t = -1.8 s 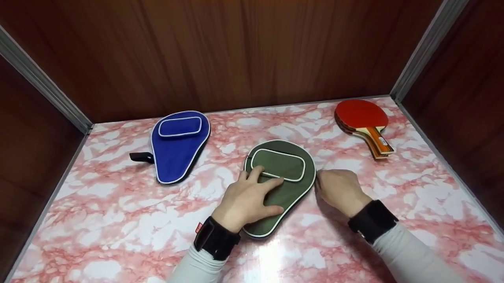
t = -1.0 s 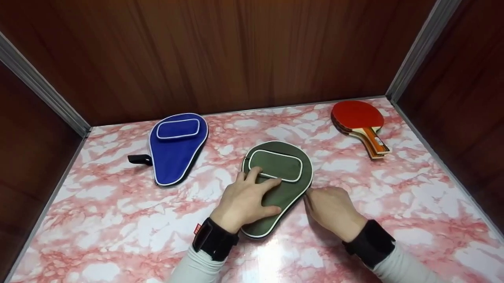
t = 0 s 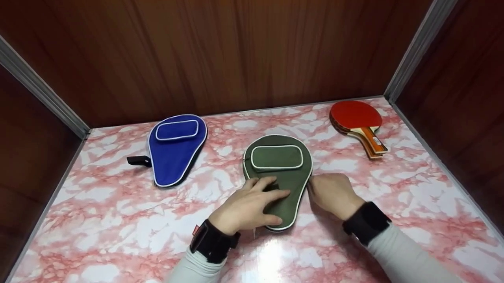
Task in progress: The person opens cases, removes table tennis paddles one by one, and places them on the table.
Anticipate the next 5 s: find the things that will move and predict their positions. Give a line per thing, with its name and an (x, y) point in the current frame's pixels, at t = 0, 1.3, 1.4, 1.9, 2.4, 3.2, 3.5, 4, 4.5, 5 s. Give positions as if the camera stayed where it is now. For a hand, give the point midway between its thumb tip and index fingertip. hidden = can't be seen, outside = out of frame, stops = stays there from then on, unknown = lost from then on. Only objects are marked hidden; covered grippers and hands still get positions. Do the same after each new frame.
green paddle case: (278, 178) (277, 174) (277, 174) (277, 174) (278, 174) (272, 176) (272, 176) (267, 176) (264, 177) (260, 177)
right hand: (316, 185) (307, 201) (307, 202) (307, 205) (306, 209) (316, 203) (319, 209) (321, 216) (323, 211) (324, 207)

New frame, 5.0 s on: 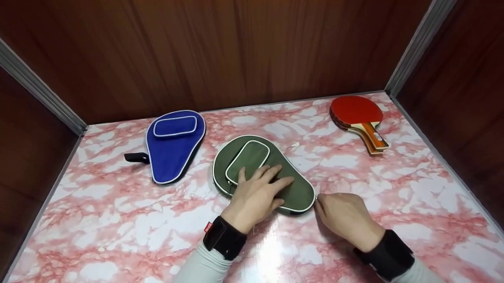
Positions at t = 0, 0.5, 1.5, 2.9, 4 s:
green paddle case: (259, 174) (259, 174) (258, 174) (253, 170) (259, 163)
right hand: (324, 204) (314, 220) (302, 217) (307, 167) (304, 168)

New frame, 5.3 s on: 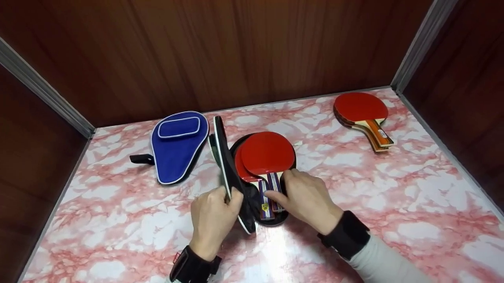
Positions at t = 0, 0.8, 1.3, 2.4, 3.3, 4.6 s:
red paddle with purple striped handle: (269, 163) (273, 162) (276, 162) (309, 127) stops
right hand: (279, 186) (292, 186) (299, 186) (324, 148) stops

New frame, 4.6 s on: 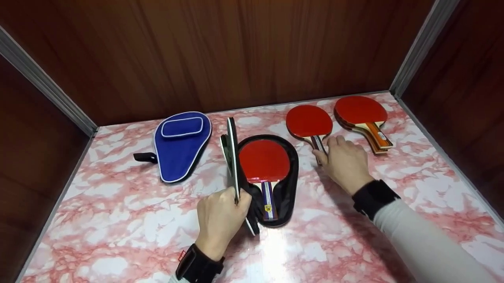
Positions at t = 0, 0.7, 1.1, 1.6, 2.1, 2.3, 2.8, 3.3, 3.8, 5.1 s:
red paddle with purple striped handle: (265, 169) (265, 169) (267, 168) (265, 167) (265, 167) (265, 167) (269, 169) (276, 158) (311, 124) (313, 121)
right hand: (324, 148) (276, 192) (270, 200) (274, 197) (277, 195) (279, 196) (289, 196) (298, 185) (327, 153) (326, 146)

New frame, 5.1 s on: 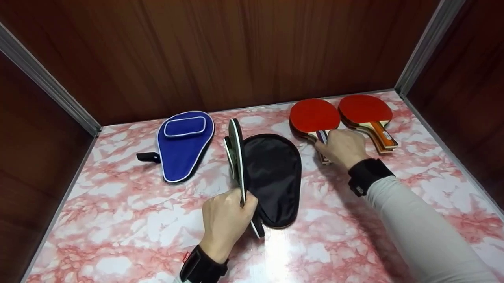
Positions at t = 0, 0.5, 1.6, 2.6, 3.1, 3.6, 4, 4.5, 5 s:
green paddle case: (259, 178) (259, 178) (259, 177) (260, 177) (262, 177) (265, 176) (266, 172) (267, 174) (269, 179)
left hand: (247, 200) (247, 200) (247, 200) (251, 199) (253, 198) (260, 195) (273, 191) (282, 191) (287, 195)
right hand: (330, 145) (329, 147) (328, 147) (328, 145) (326, 150) (322, 162) (321, 163) (320, 165) (314, 170)

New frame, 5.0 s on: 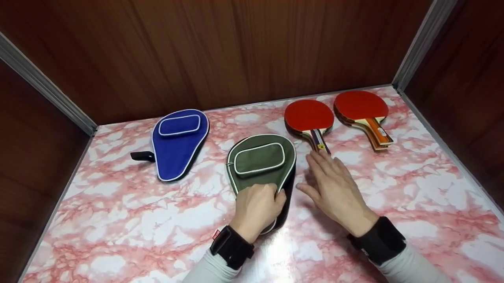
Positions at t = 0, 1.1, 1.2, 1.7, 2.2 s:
green paddle case: (261, 178) (263, 179) (262, 178) (258, 163) (254, 144)
left hand: (280, 193) (273, 219) (273, 217) (271, 197) (267, 177)
right hand: (307, 168) (286, 199) (285, 199) (280, 180) (279, 165)

